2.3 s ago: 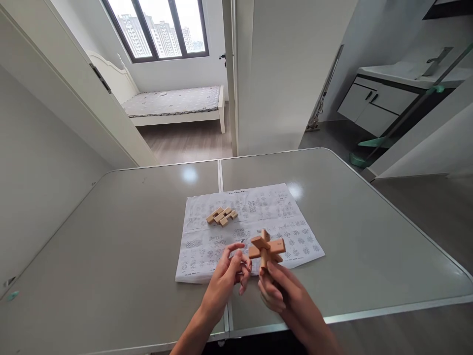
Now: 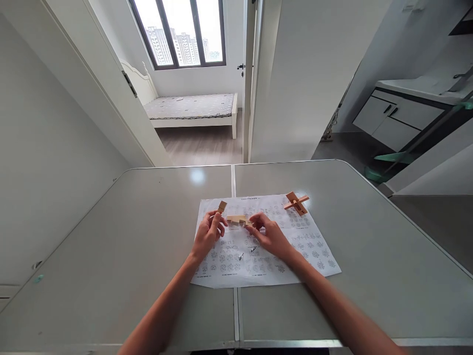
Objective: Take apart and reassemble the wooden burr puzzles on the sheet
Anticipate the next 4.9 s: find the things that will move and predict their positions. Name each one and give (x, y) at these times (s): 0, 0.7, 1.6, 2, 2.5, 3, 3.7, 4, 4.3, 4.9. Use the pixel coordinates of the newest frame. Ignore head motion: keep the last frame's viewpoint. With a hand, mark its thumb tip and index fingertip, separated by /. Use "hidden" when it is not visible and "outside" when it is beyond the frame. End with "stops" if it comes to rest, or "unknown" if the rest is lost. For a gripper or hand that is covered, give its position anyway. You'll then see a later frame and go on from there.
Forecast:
light wooden notched puzzle piece: (220, 210) (234, 219) (237, 232) (242, 245) (242, 235) (227, 220) (225, 223) (230, 227) (233, 230) (238, 237)
light wooden notched puzzle piece: (246, 224) (238, 226) (244, 230) (240, 233) (239, 235) (224, 216) (221, 217) (226, 222) (230, 225) (233, 233)
light wooden notched puzzle piece: (236, 219) (236, 219) (236, 219) (236, 219) (236, 219) (239, 217) (240, 219) (243, 227) (240, 229) (241, 234)
left hand: (221, 213)/(222, 215) (245, 234)/(237, 213) (245, 238)/(246, 224) (242, 230)/(246, 233) (250, 244)/(245, 230) (239, 228)/(226, 211) (237, 230)/(223, 213) (240, 236)/(228, 216) (242, 240)/(233, 219) (248, 249)/(240, 224)
right hand: (247, 226)/(250, 225) (250, 223)/(244, 224) (247, 226)/(254, 236) (246, 229)/(253, 246) (247, 225)/(257, 247) (241, 222)/(238, 211) (242, 219)/(239, 210) (244, 228)/(236, 222) (246, 233)/(236, 228) (249, 239)/(238, 239)

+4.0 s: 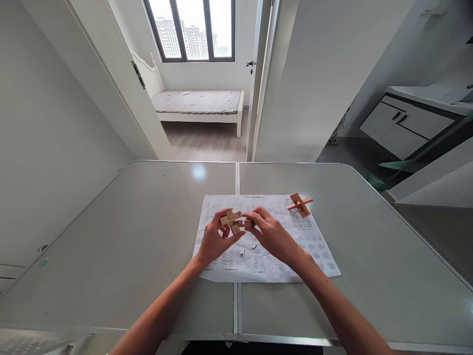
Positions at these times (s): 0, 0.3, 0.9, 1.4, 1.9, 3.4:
light wooden notched puzzle piece: (234, 223) (236, 226) (241, 234) (236, 222) (234, 225) (241, 235)
light wooden notched puzzle piece: (230, 218) (233, 221) (236, 229) (233, 219) (232, 223) (238, 232)
left hand: (243, 233)/(232, 212) (245, 236)/(237, 215) (250, 245)/(243, 221) (241, 232)/(236, 215) (237, 231)/(236, 218) (252, 252)/(250, 223)
right hand: (248, 224)/(240, 219) (249, 229)/(240, 224) (252, 235)/(242, 235) (240, 230)/(244, 219) (234, 232)/(240, 232) (250, 229)/(250, 243)

